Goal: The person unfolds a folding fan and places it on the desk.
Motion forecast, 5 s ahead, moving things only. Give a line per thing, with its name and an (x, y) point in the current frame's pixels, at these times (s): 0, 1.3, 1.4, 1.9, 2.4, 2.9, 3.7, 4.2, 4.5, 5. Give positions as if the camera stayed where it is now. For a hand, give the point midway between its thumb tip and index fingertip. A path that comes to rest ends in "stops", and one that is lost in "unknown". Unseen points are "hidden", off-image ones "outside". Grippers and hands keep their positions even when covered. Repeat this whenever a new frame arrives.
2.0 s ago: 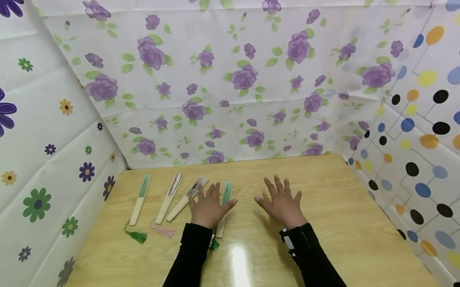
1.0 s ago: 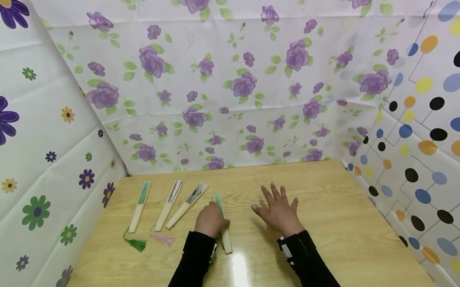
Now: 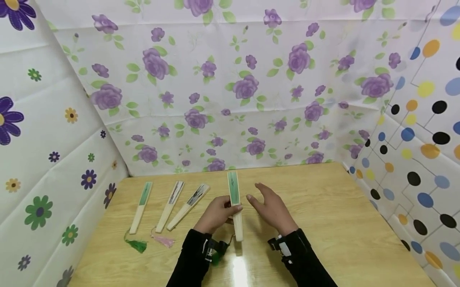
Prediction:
green folding fan with green tassel: (236, 204) (244, 202) (244, 202) (244, 202) (245, 199) (245, 193) (244, 191) (245, 190) (244, 187) (244, 186)
left hand: (238, 204) (246, 204) (246, 203) (246, 202) (246, 201) (243, 198) (240, 195) (240, 193) stops
right hand: (248, 189) (244, 199) (245, 198) (242, 198) (245, 200) (248, 198) (246, 199) (248, 199) stops

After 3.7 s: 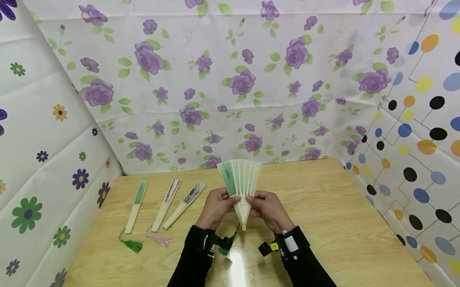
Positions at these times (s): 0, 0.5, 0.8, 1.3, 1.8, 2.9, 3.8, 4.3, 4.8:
green folding fan with green tassel: (242, 189) (242, 187) (241, 185) (241, 183) (241, 182) (240, 179) (240, 176) stops
left hand: (237, 193) (237, 191) (235, 190) (234, 189) (232, 187) (228, 184) stops
right hand: (243, 197) (246, 197) (247, 196) (248, 195) (248, 196) (250, 194) (251, 193) stops

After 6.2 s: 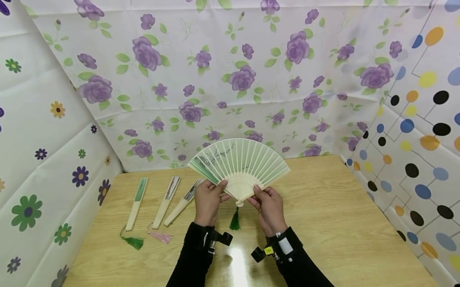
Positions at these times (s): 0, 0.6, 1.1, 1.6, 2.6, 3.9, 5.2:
green folding fan with green tassel: (239, 168) (239, 167) (239, 166) (240, 164) (242, 163) (272, 162) (323, 179)
left hand: (221, 183) (222, 179) (222, 178) (222, 177) (224, 179) (248, 175) (292, 180)
right hand: (253, 187) (253, 186) (253, 185) (254, 184) (256, 183) (284, 183) (334, 198)

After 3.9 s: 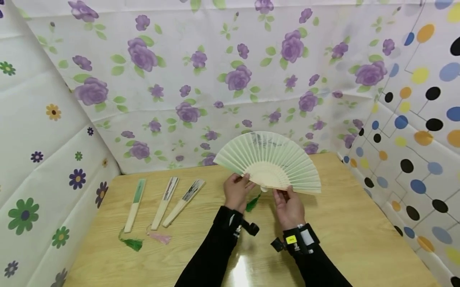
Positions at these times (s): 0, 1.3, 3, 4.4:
green folding fan with green tassel: (269, 161) (320, 177) (320, 181) (320, 181)
white folding fan painted with birds and blossoms: (183, 203) (183, 203) (195, 191) (228, 199)
left hand: (246, 174) (290, 178) (190, 191) (229, 191)
right hand: (282, 181) (331, 195) (233, 197) (227, 186)

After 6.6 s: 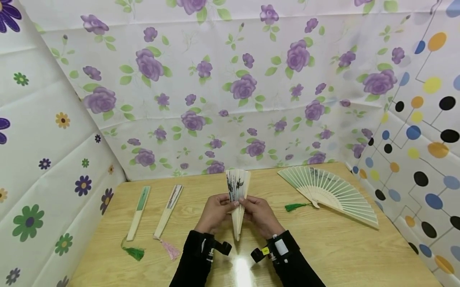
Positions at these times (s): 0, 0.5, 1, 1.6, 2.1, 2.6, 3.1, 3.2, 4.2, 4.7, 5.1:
white folding fan painted with birds and blossoms: (238, 199) (239, 198) (236, 193) (236, 193) (236, 192) (236, 189) (235, 187) (235, 186) (233, 184) stops
left hand: (236, 199) (236, 197) (232, 195) (232, 197) (230, 195) (227, 194) (225, 193) (225, 192) (221, 189) stops
right hand: (235, 198) (237, 197) (238, 197) (239, 200) (240, 196) (243, 198) (244, 196) (244, 196) (243, 193) (245, 193) (247, 193)

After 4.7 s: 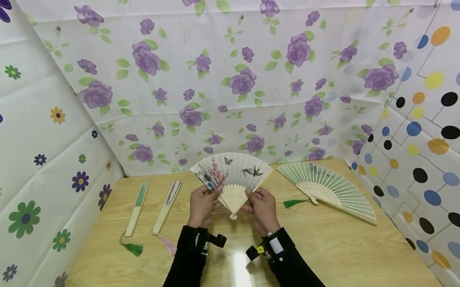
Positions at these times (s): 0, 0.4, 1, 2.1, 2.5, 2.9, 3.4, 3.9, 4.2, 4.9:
white folding fan painted with birds and blossoms: (232, 179) (233, 177) (233, 175) (233, 172) (234, 171) (234, 170) (232, 168) (233, 168) (233, 167) (240, 166)
right hand: (244, 190) (246, 189) (247, 187) (250, 186) (251, 187) (253, 186) (251, 185) (252, 187) (253, 186) (261, 189)

